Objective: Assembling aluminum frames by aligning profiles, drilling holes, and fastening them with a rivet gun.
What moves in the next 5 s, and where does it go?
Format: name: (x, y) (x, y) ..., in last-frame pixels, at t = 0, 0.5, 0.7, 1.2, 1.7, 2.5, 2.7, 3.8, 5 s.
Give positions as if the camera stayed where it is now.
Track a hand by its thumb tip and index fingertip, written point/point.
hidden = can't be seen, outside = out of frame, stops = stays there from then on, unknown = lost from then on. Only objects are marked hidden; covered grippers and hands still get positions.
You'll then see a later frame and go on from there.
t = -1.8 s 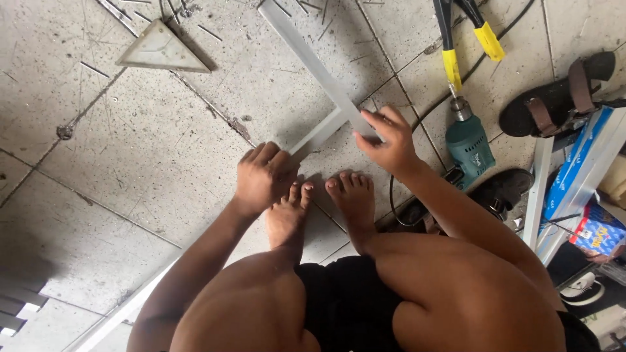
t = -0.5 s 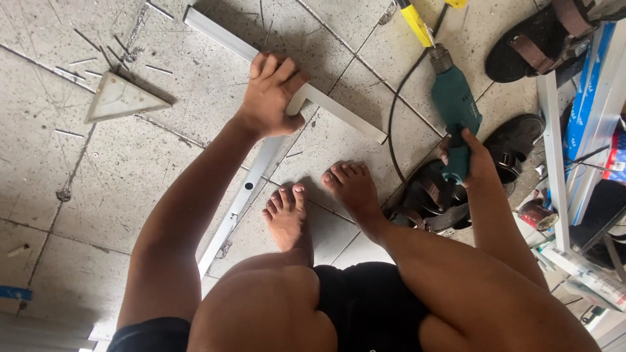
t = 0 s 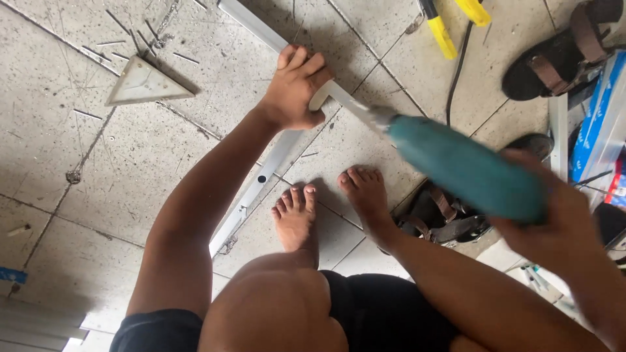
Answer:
teal electric drill: (465, 166) (389, 148) (387, 147) (374, 140) (343, 164) (338, 170) (336, 169) (328, 159) (489, 125)
short aluminum crossbar: (305, 68) (302, 68) (299, 68) (298, 62) (301, 63) (302, 67) (301, 65) (297, 60) (436, 54)
long aluminum profile with hole: (233, 223) (231, 217) (229, 216) (227, 210) (233, 198) (238, 196) (240, 193) (237, 186) (404, 108)
left hand: (319, 110)/(332, 75) (317, 108)/(327, 73) (316, 107)/(327, 71) (320, 101)/(325, 71) (320, 105)/(325, 69) (315, 108)/(326, 67) (315, 107)/(326, 67) (320, 110)/(324, 67) (342, 117)/(327, 49)
right hand: (496, 218)/(511, 159) (438, 190)/(430, 135) (437, 188)/(427, 135) (432, 178)/(407, 119) (395, 184)/(347, 153) (365, 205)/(332, 159) (360, 206)/(329, 161) (357, 206)/(323, 156) (489, 152)/(489, 155)

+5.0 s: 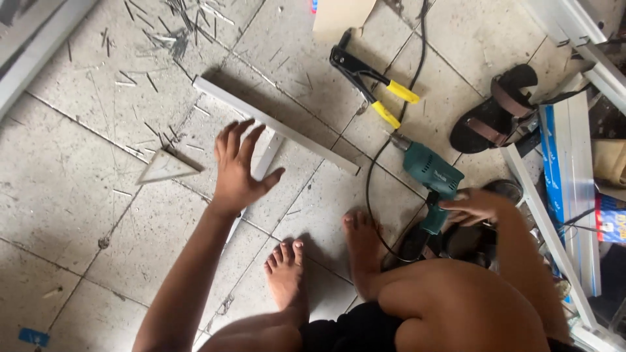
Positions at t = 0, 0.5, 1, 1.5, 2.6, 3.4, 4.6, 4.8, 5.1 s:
black rivet gun with yellow grips: (370, 83) (354, 78) (268, 194) (283, 212) (292, 182) (315, 173) (302, 168) (302, 163) (302, 156)
short aluminum crossbar: (277, 126) (277, 126) (277, 126) (277, 126) (277, 126) (257, 124) (268, 121) stops
long aluminum profile with hole: (235, 227) (235, 227) (235, 227) (235, 227) hidden outside (243, 194) stops
left hand: (285, 172)/(266, 127) (286, 170)/(272, 143) (306, 204)/(289, 191) (320, 198)/(300, 192) (315, 180)/(291, 169) (278, 167)/(260, 124) (282, 137)/(281, 121) (281, 138)/(281, 122) (279, 144)/(281, 121)
right hand: (444, 198)/(452, 202) (341, 96)/(351, 83) outside outside (315, 210)/(310, 169) (328, 198)/(336, 196) (312, 192)/(336, 173) (319, 181)/(342, 178) (319, 177)/(345, 172)

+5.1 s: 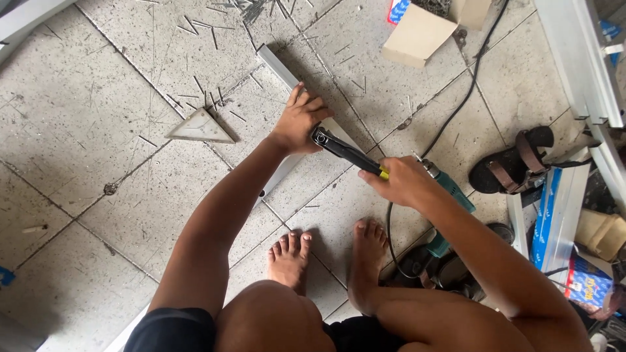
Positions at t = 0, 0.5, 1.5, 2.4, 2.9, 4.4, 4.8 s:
black rivet gun with yellow grips: (352, 155) (355, 146) (353, 161) (352, 155) (357, 160) (396, 97) hidden
short aluminum crossbar: (321, 113) (323, 108) (323, 108) (323, 108) (323, 108) (314, 119) (263, 106)
long aluminum profile with hole: (272, 183) (191, 266) (191, 266) (191, 266) (191, 266) (150, 312) outside
left hand: (322, 139)/(333, 118) (325, 132)/(315, 108) (313, 120)/(345, 134) (311, 115)/(346, 129) (312, 115)/(348, 129) (187, 272)/(174, 265) outside
right hand: (366, 180)/(385, 181) (360, 169)/(378, 183) (371, 199)/(384, 186) (362, 184)/(374, 169) (365, 196)/(380, 182) (299, 120)/(306, 109) (275, 129)/(263, 119)

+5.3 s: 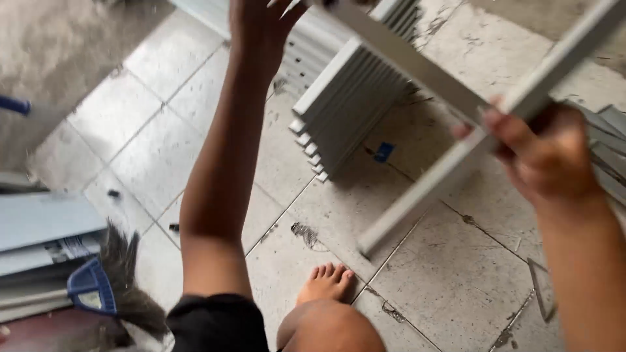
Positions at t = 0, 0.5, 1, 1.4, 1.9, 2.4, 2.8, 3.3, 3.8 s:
short aluminum crossbar: (499, 122) (380, 66) (379, 74) (384, 34) (392, 28) (409, 44) (380, 27) (406, 50) (397, 55)
long aluminum profile with hole: (377, 41) (300, 16) (283, 11) outside outside outside outside outside outside
left hand: (267, 2)/outside outside outside unknown
right hand: (503, 130)/(498, 135) (382, 58)/(384, 66) (384, 64)/(387, 72) (386, 19)/(388, 30) (398, 13)/(403, 26) (406, 47)/(436, 25) outside (365, 41)/(379, 2) (359, 50)/(378, 15)

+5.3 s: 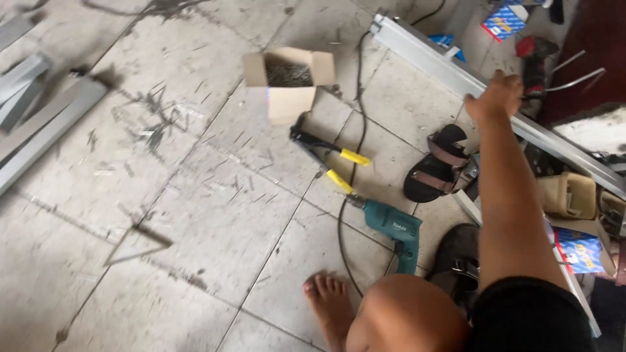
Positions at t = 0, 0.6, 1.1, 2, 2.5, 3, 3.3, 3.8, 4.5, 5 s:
long aluminum profile with hole: (518, 125) (495, 33) outside (240, 243) (218, 336) outside outside outside outside outside
short aluminum crossbar: hidden hidden hidden hidden (13, 182) (13, 182) (13, 182) (52, 186) (285, 216) (267, 215)
left hand: (299, 331)/(297, 322) (298, 316)/(300, 305) (413, 154)/(413, 108) outside outside outside outside outside (260, 267)/(244, 249) (243, 275)/(232, 270)
right hand: (468, 97)/(495, 76) (494, 57)/(501, 57) (380, 145)/(395, 131) (280, 230)/(224, 206) (228, 320)/(219, 326) (164, 243)/(164, 240) (82, 182)/(26, 178) (101, 179)/(79, 174) (294, 231)/(295, 214) (287, 217)/(278, 215)

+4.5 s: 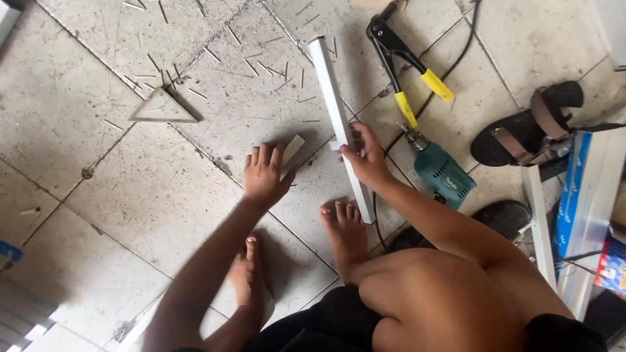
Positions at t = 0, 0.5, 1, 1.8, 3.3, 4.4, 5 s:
teal electric drill: (443, 174) (443, 174) (443, 174) (443, 174) (443, 174) (453, 188) (461, 185)
long aluminum profile with hole: (152, 315) (168, 285) (164, 286) (161, 284) (146, 283) (132, 302) (127, 302)
short aluminum crossbar: (341, 132) (322, 124) (289, 142) (311, 53) hidden hidden hidden
left hand: (293, 169)/(283, 147) (274, 171)/(264, 162) (273, 172)/(263, 165) (270, 175)/(262, 162) (286, 153)/(278, 142) (308, 138)/(309, 109) (306, 137)/(305, 119)
right hand: (342, 147)/(350, 127) (340, 128)/(330, 122) (324, 174)/(308, 151) (330, 87)/(324, 68) (317, 151)/(314, 132) (467, 219)/(455, 216) (461, 210)/(459, 198)

